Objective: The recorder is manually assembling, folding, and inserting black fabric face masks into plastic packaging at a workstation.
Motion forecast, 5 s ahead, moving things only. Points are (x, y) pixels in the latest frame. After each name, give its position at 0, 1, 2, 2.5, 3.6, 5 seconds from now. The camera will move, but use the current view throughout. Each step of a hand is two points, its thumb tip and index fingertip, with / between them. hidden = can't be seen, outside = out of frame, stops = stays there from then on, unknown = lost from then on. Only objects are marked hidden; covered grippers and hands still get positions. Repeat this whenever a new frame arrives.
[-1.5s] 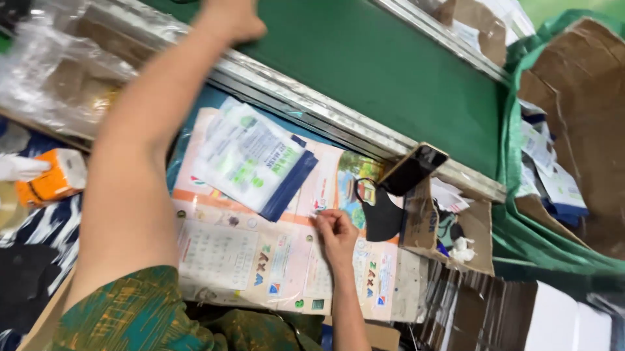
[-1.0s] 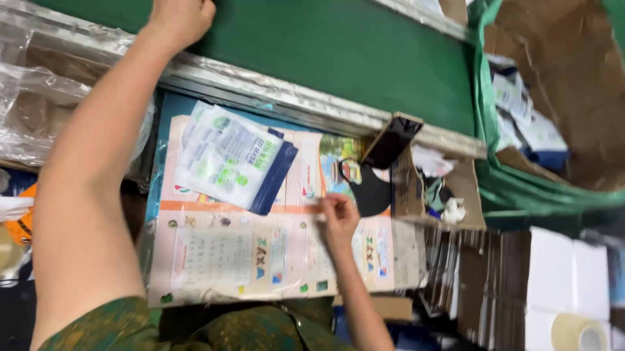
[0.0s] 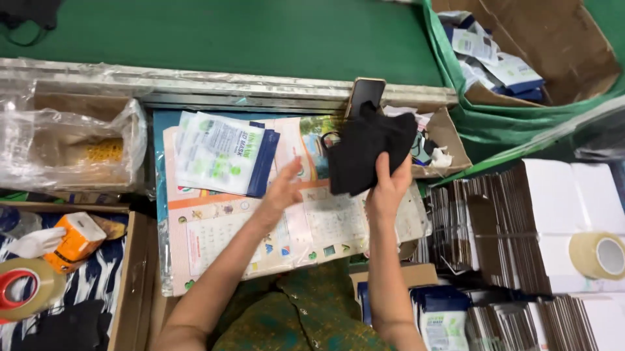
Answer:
stack of black face masks: (366, 151) (320, 202) (344, 177) (311, 168) hidden hidden
white and blue plastic mask pouch: (228, 156) (228, 156) (214, 145) (225, 150) (307, 191) hidden
left hand: (303, 189)/(300, 156) (315, 215)/(317, 180) (259, 148)/(254, 138) (266, 153)/(266, 152) (325, 192)/(328, 171) (322, 162)/(310, 124)
right hand: (383, 154)/(393, 136) (323, 210)/(327, 187) (334, 194)/(347, 173) (305, 184)/(310, 166) (340, 195)/(338, 185) unknown

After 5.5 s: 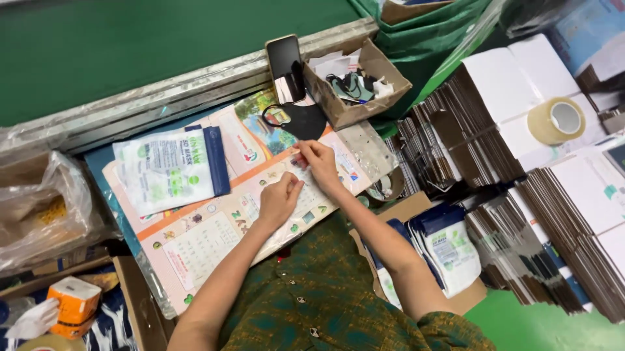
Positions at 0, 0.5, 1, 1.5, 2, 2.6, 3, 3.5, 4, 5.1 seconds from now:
stack of black face masks: hidden hidden hidden hidden hidden hidden hidden hidden (219, 158) (258, 200)
left hand: (302, 183)/(295, 183) (296, 180)/(293, 176) (276, 171)/(273, 163) (148, 136)/(129, 126) (109, 107)/(88, 95) (100, 73)/(69, 52) (66, 74)/(35, 51) (64, 79)/(58, 81) (178, 172)/(181, 143) (272, 223)/(234, 180)
right hand: (301, 146)/(297, 149) (300, 150)/(299, 156) (304, 149)/(304, 156) (307, 149)/(313, 159) (302, 147)/(307, 154) (296, 148)/(306, 154) (305, 151)/(308, 162) (294, 153)/(295, 153) (242, 152)/(240, 113) (268, 216)/(273, 190)

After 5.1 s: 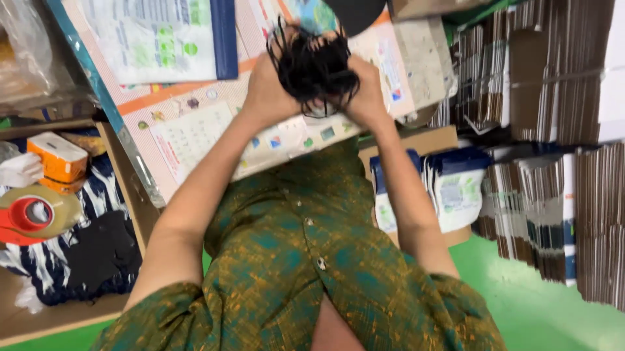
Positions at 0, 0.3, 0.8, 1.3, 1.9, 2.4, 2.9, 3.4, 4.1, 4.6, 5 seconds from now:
stack of black face masks: (314, 68) (319, 81) (327, 108) (341, 35) outside hidden hidden hidden hidden hidden hidden
white and blue plastic mask pouch: (166, 37) (166, 37) (166, 37) (155, 15) outside (295, 40) (300, 79) (309, 73) (338, 80) (301, 54) hidden
left hand: (329, 101)/(297, 29) (332, 107)/(310, 31) (310, 105)/(347, 62) (228, 16)/(214, 11) outside (327, 53)/outside (327, 84)/(325, 54) (331, 62)/(331, 43) (350, 66)/(341, 60) (287, 5)/(292, 4) (279, 13)/outside
right hand: (318, 92)/(331, 60) (315, 104)/(326, 62) (314, 106)/(328, 43) (327, 62)/(360, 18) (296, 19)/(309, 0) (333, 52)/(340, 52) (337, 76)/(333, 68) (349, 63)/(355, 38) (363, 58)/(377, 67) (354, 43)/(362, 43) outside

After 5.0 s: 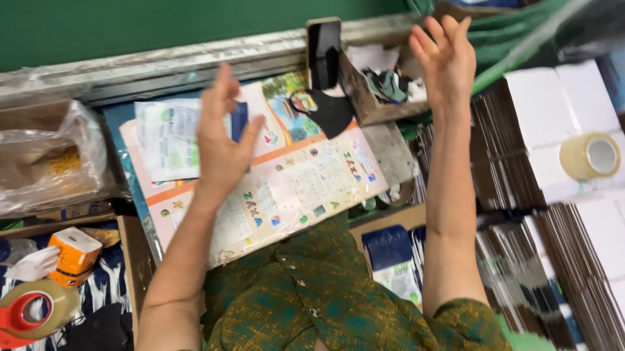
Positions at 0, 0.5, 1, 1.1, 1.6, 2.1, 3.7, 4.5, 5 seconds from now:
stack of black face masks: hidden hidden hidden hidden hidden hidden hidden (308, 134) (303, 147)
left hand: (263, 119)/(226, 71) (264, 136)/(242, 107) (253, 137)/(214, 109) (242, 135)/(206, 113) (251, 123)/(215, 115) (169, 74)/(169, 79) unknown
right hand: (458, 21)/(435, 13) (309, 121)/(312, 119) (299, 147)/(307, 147) (298, 148)/(305, 148) (298, 152)/(304, 150) (301, 156)/(305, 154) (300, 111)/(307, 64) (330, 129)/(333, 111) (310, 173)/(324, 144)

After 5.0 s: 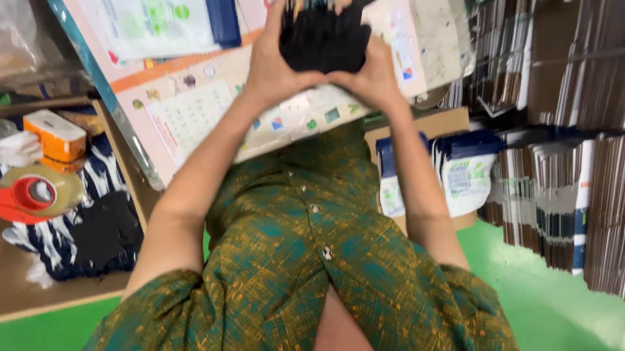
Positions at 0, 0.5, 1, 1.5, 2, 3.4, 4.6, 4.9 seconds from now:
stack of black face masks: (324, 39) (334, 38) (336, 40) (335, 78) outside (309, 19) hidden hidden
white and blue plastic mask pouch: (166, 20) (166, 20) (166, 20) (166, 20) hidden outside (339, 69) (354, 86)
left hand: (332, 75)/outside (337, 80)/(307, 8) (330, 69)/(304, 1) (332, 88)/(353, 27) unknown
right hand: (329, 76)/(352, 37) (325, 68)/(336, 47) (323, 65)/(349, 29) (321, 76)/(332, 35) (353, 21)/outside (324, 23)/outside (359, 83)/(353, 64) (384, 81)/(390, 63)

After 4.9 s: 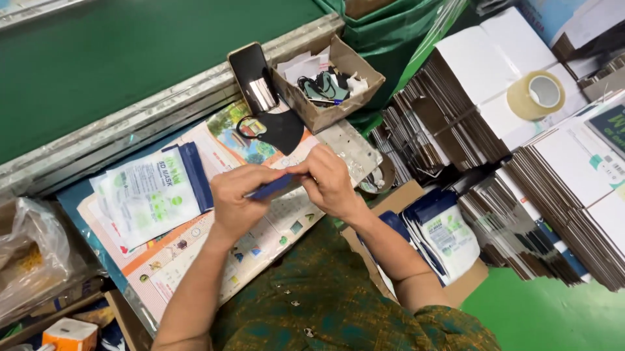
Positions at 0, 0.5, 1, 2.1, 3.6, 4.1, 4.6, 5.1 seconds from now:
stack of black face masks: hidden hidden hidden hidden hidden (36, 120) (245, 177) (323, 166)
white and blue plastic mask pouch: (273, 190) (276, 176) hidden hidden hidden hidden hidden hidden
left hand: (280, 183)/(281, 173) (256, 162)/(252, 159) (197, 172)/(154, 143) (214, 188)/(166, 180) unknown
right hand: (299, 179)/(294, 168) (301, 165)/(306, 159) unknown

